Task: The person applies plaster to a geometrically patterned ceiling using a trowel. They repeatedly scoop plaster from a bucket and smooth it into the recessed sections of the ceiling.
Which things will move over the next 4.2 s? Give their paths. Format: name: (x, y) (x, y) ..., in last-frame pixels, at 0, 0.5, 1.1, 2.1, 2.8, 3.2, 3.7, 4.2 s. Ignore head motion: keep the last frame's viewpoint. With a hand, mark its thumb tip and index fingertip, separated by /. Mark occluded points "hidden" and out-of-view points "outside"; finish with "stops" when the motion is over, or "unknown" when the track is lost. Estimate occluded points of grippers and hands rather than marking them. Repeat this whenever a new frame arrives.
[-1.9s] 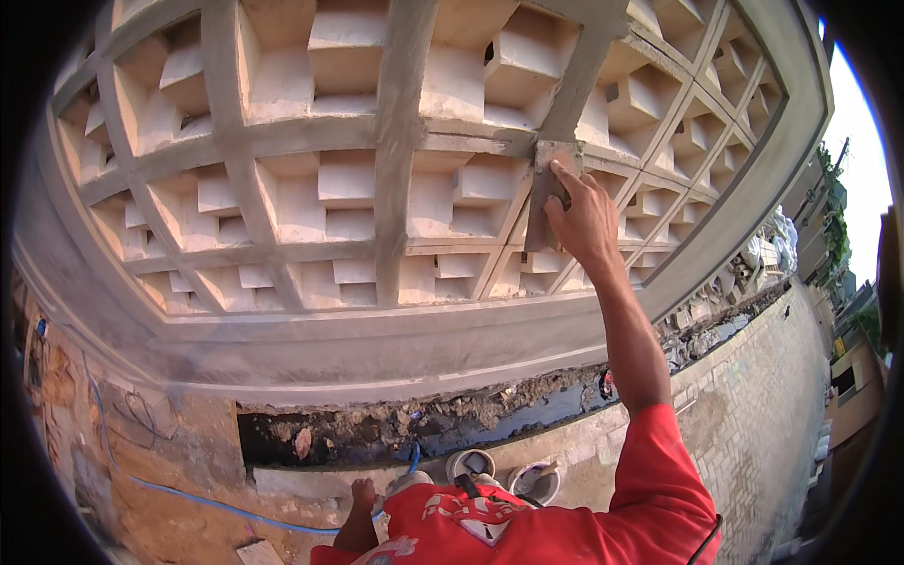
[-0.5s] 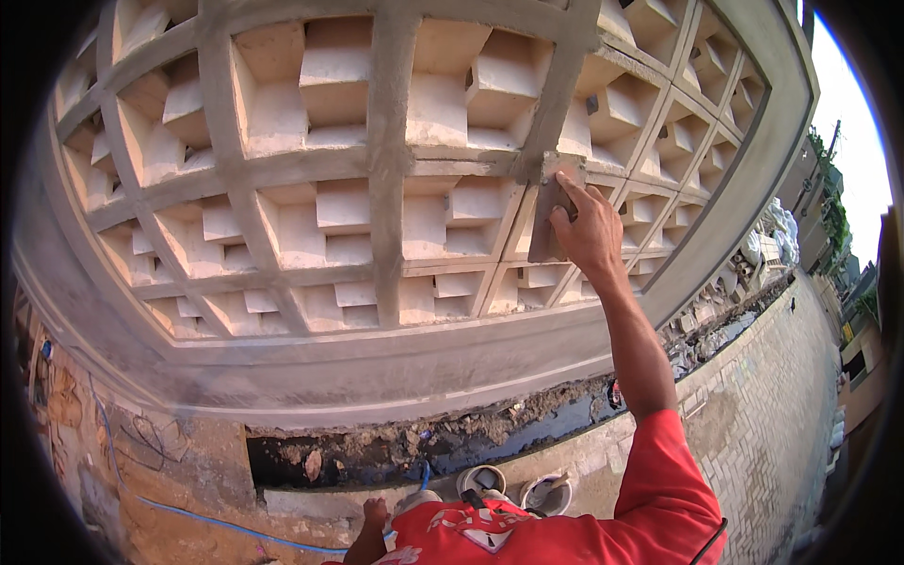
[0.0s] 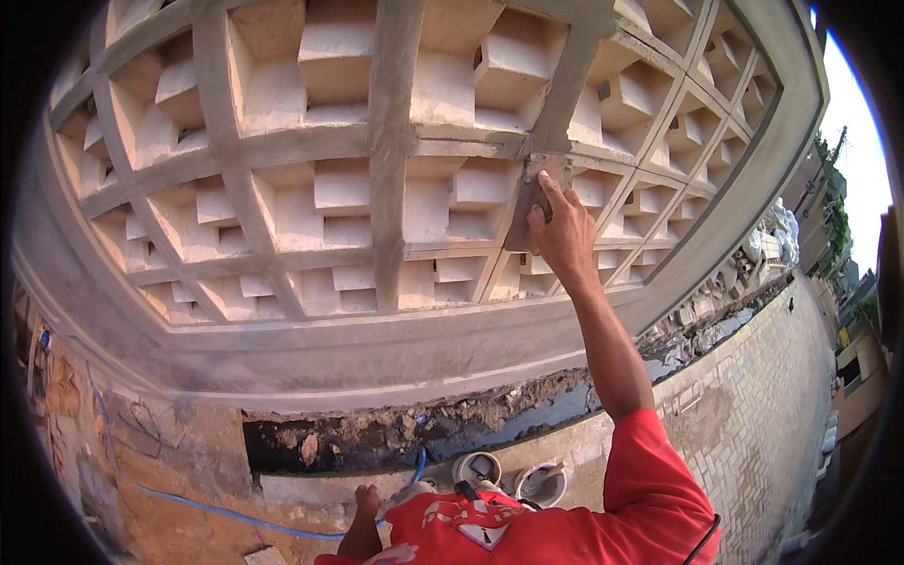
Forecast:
rectangular plastering trowel: (537, 202) (536, 189) (469, 192) (459, 213) (531, 184) (549, 178) (521, 182) (480, 190)
left hand: (373, 484)/(372, 487) (372, 488)/(367, 488) (357, 513)/(357, 501) (364, 501)/(360, 500) (361, 506)/(357, 500) (368, 501)/(363, 496) (371, 499)/(364, 488) (368, 506)/(364, 494)
right hand: (541, 209)/(545, 174) (538, 198)/(546, 164) (478, 195)/(493, 168) (478, 211)/(489, 182) (530, 195)/(546, 164) (546, 189)/(562, 158) (527, 192)/(544, 162) (488, 194)/(506, 166)

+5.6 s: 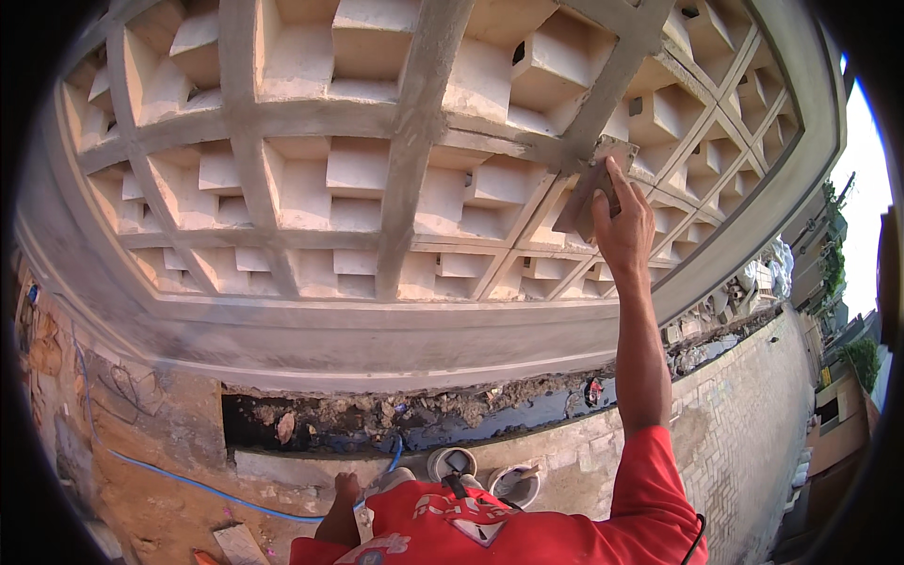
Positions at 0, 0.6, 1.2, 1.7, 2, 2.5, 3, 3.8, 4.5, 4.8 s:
rectangular plastering trowel: (593, 188) (555, 185) (550, 230) (559, 223) (605, 132) (613, 115) (629, 100) (655, 131) (671, 174) (674, 156)
left hand: (360, 475)/(357, 474) (354, 466)/(352, 469) (358, 477)/(357, 477) (355, 461)/(354, 464) (357, 464)/(356, 469) (353, 456)/(352, 460) (357, 475)/(353, 475) (365, 470)/(357, 468) (359, 481)/(351, 476) (346, 477)/(338, 469)
right hand: (601, 195)/(611, 159) (564, 198)/(574, 161) (559, 227)/(565, 194) (569, 218)/(572, 184) (609, 143)/(617, 108) (618, 127)/(626, 93) (639, 105)/(640, 76) (678, 110)/(649, 82) (690, 160)/(668, 128) (699, 150)/(678, 118)

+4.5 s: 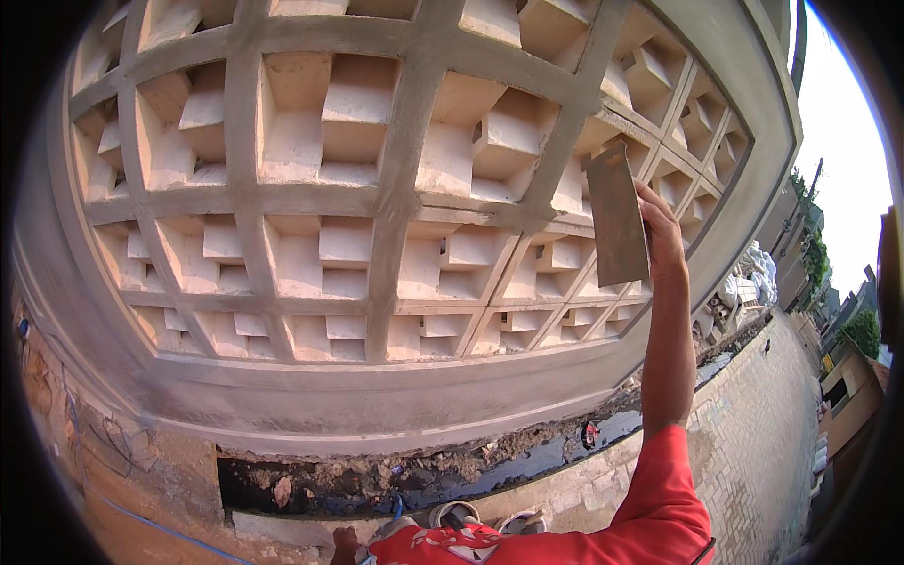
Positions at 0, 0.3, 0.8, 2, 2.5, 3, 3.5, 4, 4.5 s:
rectangular plastering trowel: (617, 216) (619, 200) (587, 231) (548, 203) (557, 166) (542, 228) (515, 268) (464, 257) (478, 263)
left hand: (361, 539)/(352, 534) (348, 535)/(339, 528) (340, 544)/(333, 537) (356, 556)/(346, 548) (358, 561)/(351, 551) (360, 550)/(354, 545) (363, 550)/(357, 539) (341, 555)/(335, 542) (343, 563)/(336, 550)
right hand: (632, 200)/(611, 175) (641, 189)/(619, 164) (602, 220)/(597, 193) (549, 207)/(552, 176) (564, 169)/(567, 137) (546, 232)/(551, 201) (525, 267)/(534, 241) (475, 257)/(492, 234) (480, 267)/(492, 236)

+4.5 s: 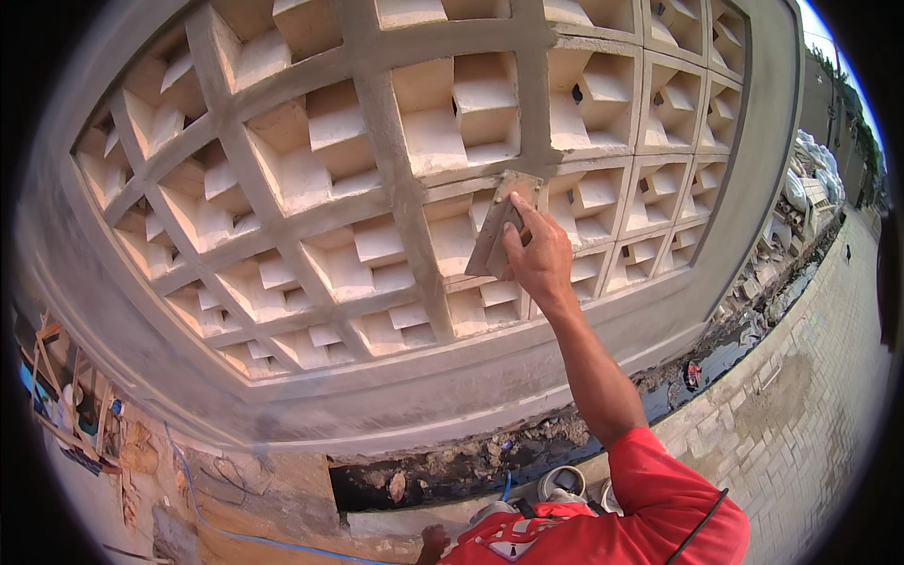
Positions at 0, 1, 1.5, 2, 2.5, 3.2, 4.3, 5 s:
rectangular plastering trowel: (506, 225) (551, 235) (571, 253) (571, 372) (648, 412) (657, 449) (638, 520) (616, 507)
left hand: (451, 543)/(444, 531) (461, 530)/(455, 527) (468, 511)/(470, 512) (471, 534)/(469, 541) (532, 553)/(526, 556) (536, 528)/(530, 534) (557, 561)/(545, 554) (553, 552)/(540, 545)
right hand: (508, 228)/(512, 195) (554, 230)/(548, 200) (579, 244)/(567, 216) (578, 355)/(560, 337) (651, 402)/(638, 399) (658, 450)/(649, 452) (648, 515)/(643, 517) (625, 502)/(623, 501)

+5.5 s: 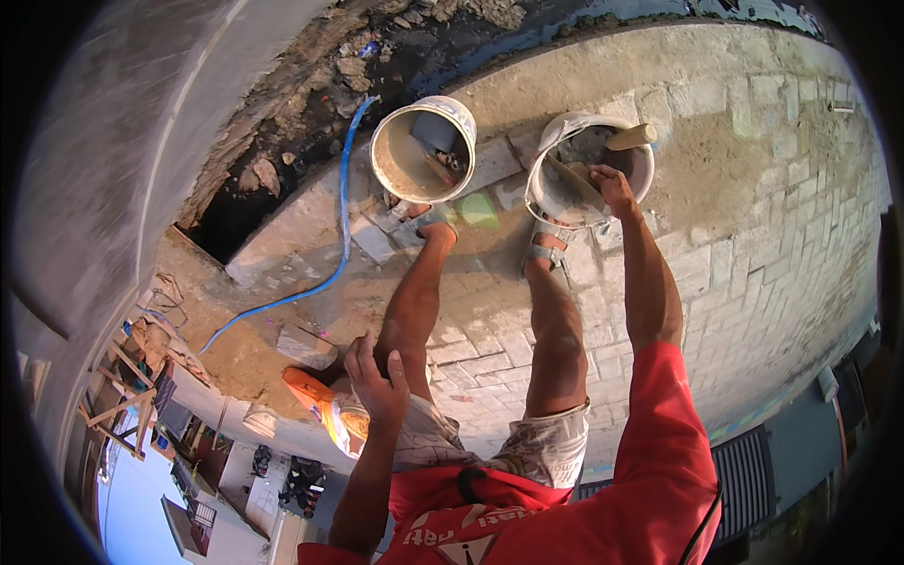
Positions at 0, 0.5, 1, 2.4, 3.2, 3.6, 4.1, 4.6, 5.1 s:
rectangular plastering trowel: (576, 179) (590, 201) (661, 266) hidden hidden hidden hidden hidden hidden
left hand: (394, 354)/(367, 335) (403, 347)/(378, 327) (428, 330)/(410, 309) (294, 359)/(293, 358) (298, 357)/(295, 355) (298, 354)/(294, 352) (299, 359)/(295, 356) (297, 352)/(291, 348) (292, 346)/(286, 342)
right hand: (590, 172)/(583, 169) (610, 208)/(598, 197) (675, 273)/(636, 232) unknown

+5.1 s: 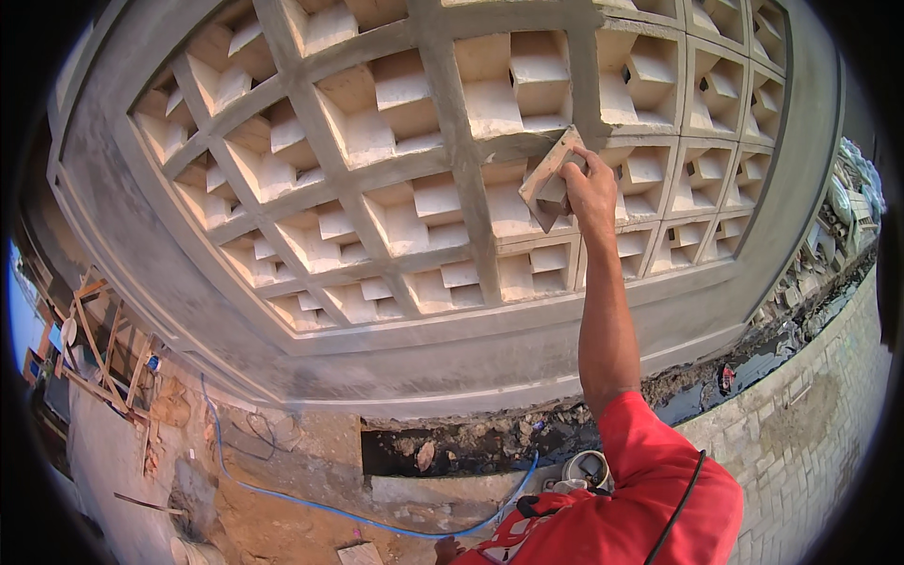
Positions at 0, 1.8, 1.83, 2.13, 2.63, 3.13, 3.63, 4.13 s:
rectangular plastering trowel: (552, 179) (506, 183) (500, 184) (461, 223) (457, 229) (473, 214) (487, 203) (485, 212)
right hand: (567, 170)/(573, 151) (502, 188)/(522, 158) (499, 187)/(519, 157) (467, 217)/(481, 186) (456, 224)/(469, 190) (470, 216)/(479, 182) (486, 206)/(500, 174) (494, 212)/(493, 179)

